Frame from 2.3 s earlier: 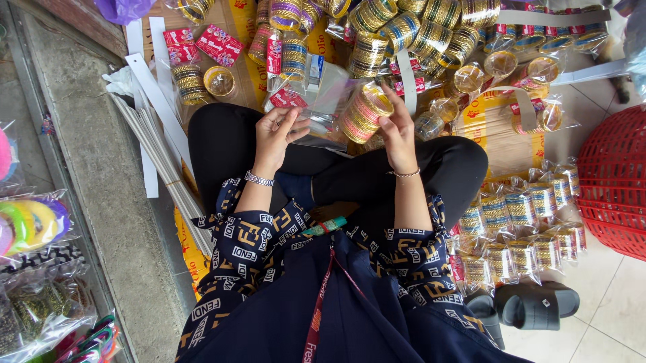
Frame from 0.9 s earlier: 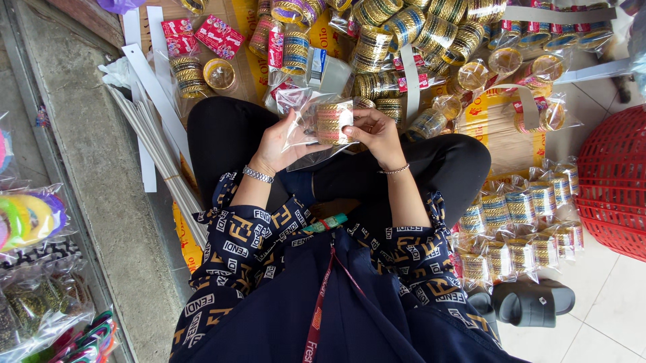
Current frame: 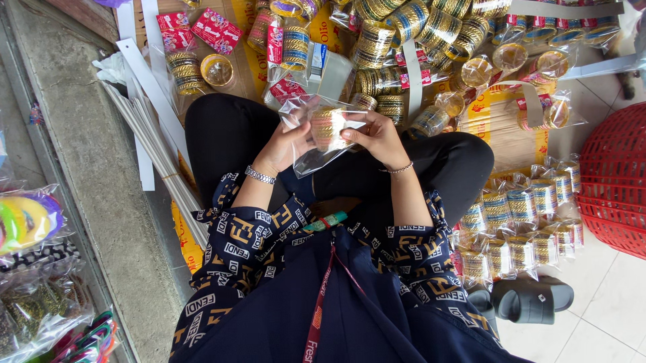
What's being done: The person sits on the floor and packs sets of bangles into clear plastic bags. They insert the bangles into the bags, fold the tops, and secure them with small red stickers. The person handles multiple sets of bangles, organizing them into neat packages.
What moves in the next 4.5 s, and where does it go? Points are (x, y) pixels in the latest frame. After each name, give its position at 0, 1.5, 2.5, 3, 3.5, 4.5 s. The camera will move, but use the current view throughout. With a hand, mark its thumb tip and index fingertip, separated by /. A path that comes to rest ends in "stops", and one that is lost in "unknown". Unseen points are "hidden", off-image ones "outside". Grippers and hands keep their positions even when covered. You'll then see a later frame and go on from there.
pink and gold bangle set: (328, 130) (319, 136) (321, 147) (322, 146) (318, 152) (311, 129)
clear plastic bag: (322, 133) (326, 135) (333, 143) (330, 142) (327, 147) (322, 126)
left hand: (310, 121)/(318, 98) (330, 130)/(318, 96) (332, 143)/(330, 110) (329, 137)/(327, 111) (318, 123)/(319, 120) (321, 130)/(322, 106)
right hand: (342, 135)/(345, 120) (343, 139)/(342, 136) (337, 156)/(326, 130) (335, 161)/(328, 124) (324, 161)/(318, 127) (380, 109)/(377, 90)

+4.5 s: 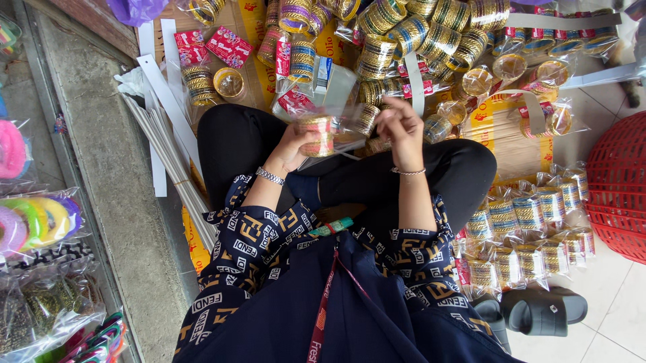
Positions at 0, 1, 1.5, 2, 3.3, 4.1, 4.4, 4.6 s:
pink and gold bangle set: (316, 136) (308, 130) (301, 120) (338, 124) (333, 146) (326, 158) (316, 117) (271, 54)
clear plastic bag: (326, 133) (314, 130) (309, 118) (333, 118) (335, 139) (324, 149) (317, 112) (277, 55)
left hand: (325, 136)/(326, 115) (317, 127)/(309, 109) (299, 113)/(303, 104) (303, 110)/(299, 95) (323, 123)/(321, 114) (309, 127)/(314, 127) (248, 105)/(241, 91) (251, 110)/(233, 100)
right hand: (381, 116)/(378, 98) (336, 130)/(338, 131) (342, 128)/(343, 127) (358, 118)/(354, 115) (354, 136)/(354, 124) (352, 136)/(345, 130) (346, 94)/(339, 88) (305, 58)/(299, 46)

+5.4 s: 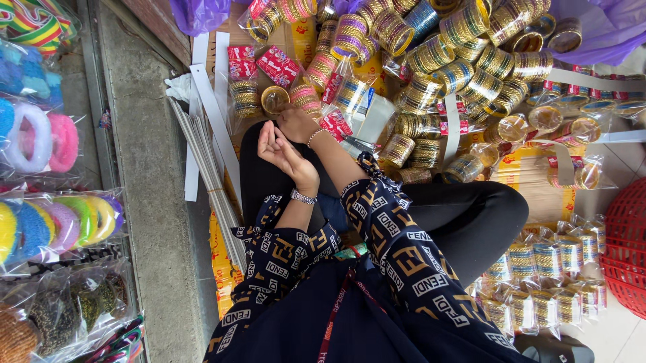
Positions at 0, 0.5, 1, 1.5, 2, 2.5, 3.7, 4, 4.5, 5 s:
pink and gold bangle set: (275, 100) (340, 124) (374, 170) (383, 168) (385, 169) (386, 176) stops
clear plastic bag: hidden hidden hidden (377, 115) (393, 122) (379, 138) (382, 136) (378, 137) (376, 144) (385, 134)
left hand: (277, 142)/(263, 136) (345, 140)/(313, 113) (378, 186)/(371, 158) (385, 180)/(375, 154) (382, 178)/(370, 150) (356, 129)/(344, 113) (369, 139)/(367, 134) (381, 153)/(378, 149) (389, 157)/(379, 139) (354, 128)/(365, 136)
right hand: (279, 122)/(279, 123) (363, 135)/(358, 137) (378, 139)/(373, 127) (372, 139)/(368, 126) (419, 122)/(411, 116) (415, 151)/(405, 147) (398, 145)/(403, 137) (379, 155)/(386, 139) (389, 145)/(388, 139) (415, 156)/(409, 158)

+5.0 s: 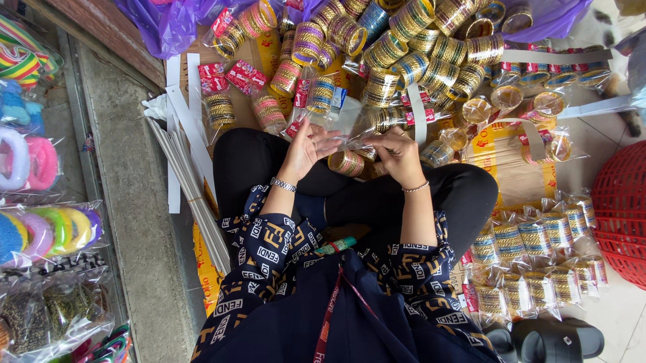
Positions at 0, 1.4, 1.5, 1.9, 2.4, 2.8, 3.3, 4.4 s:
pink and gold bangle set: (346, 162) (343, 160) (343, 158) (394, 121) (370, 135) (368, 134) (362, 129) (341, 143)
clear plastic bag: (341, 125) (324, 118) (324, 116) (331, 128) (340, 135) (345, 132) (339, 137) (338, 145)
left hand: (313, 123)/(325, 130) (309, 120)/(307, 115) (307, 120)/(307, 114) (317, 127)/(320, 121) (329, 133)/(331, 127) (325, 135)/(331, 113) (304, 120)/(317, 102) (346, 147)/(329, 114)
right hand: (372, 142)/(364, 144) (349, 168)/(338, 151) (346, 168)/(342, 158) (410, 126)/(412, 121) (383, 128)/(391, 118) (385, 124)/(384, 117) (361, 140)/(378, 117) (351, 151)/(356, 129)

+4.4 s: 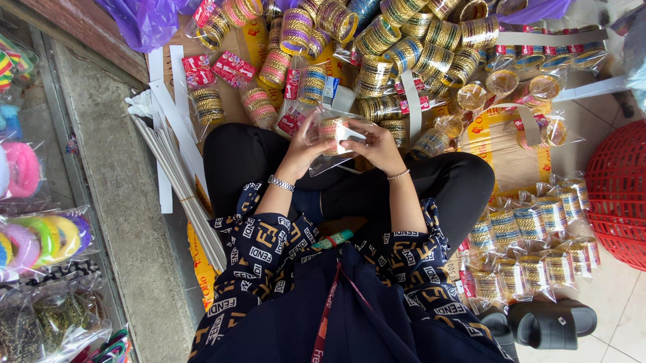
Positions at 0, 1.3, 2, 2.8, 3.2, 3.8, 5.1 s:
pink and gold bangle set: (334, 136) (331, 145) (331, 143) (331, 142) (330, 150) (341, 137) (333, 146)
clear plastic bag: (331, 139) (341, 146) (340, 143) (340, 143) (338, 150) (345, 138) (340, 146)
left hand: (339, 141)/(320, 106) (346, 144)/(333, 124) (341, 144)/(333, 118) (337, 141)/(331, 118) (319, 121)/(323, 117) (340, 147)/(335, 119) (340, 144)/(335, 119)
right hand: (344, 144)/(348, 121) (342, 149)/(348, 137) (338, 160)/(343, 125) (340, 164)/(346, 123) (339, 174)/(340, 131) (346, 161)/(356, 118) (343, 170)/(347, 125)

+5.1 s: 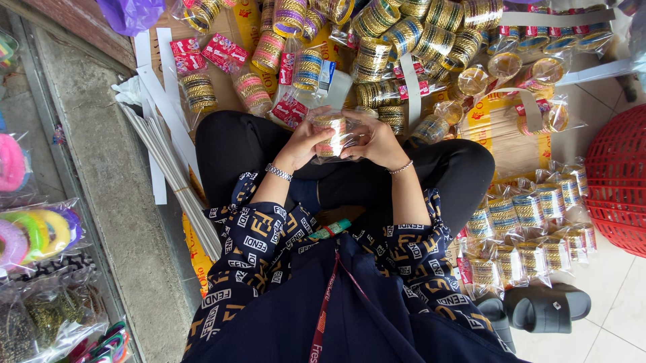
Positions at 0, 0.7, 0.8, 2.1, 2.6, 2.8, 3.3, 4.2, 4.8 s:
pink and gold bangle set: (329, 135) (312, 119) (315, 124) (335, 131) (340, 142) (340, 142) (337, 140) (333, 148) (418, 82)
clear plastic bag: (336, 135) (317, 116) (319, 119) (333, 117) (338, 132) (338, 131) (335, 133) (335, 138) (424, 82)
left hand: (336, 133)/(331, 107) (308, 113)/(305, 88) (310, 117)/(305, 89) (307, 106)/(307, 109) (318, 118)/(311, 102) (323, 119)/(322, 115) (303, 106)/(304, 109) (318, 126)/(326, 121) (303, 107)/(303, 95)
right hand: (340, 160)/(343, 113) (355, 134)/(372, 88) (340, 136)/(348, 103) (362, 113)/(353, 103) (361, 117)/(351, 114) (358, 118)/(348, 114) (368, 117)/(357, 112) (361, 124)/(352, 122) (458, 73)/(448, 68)

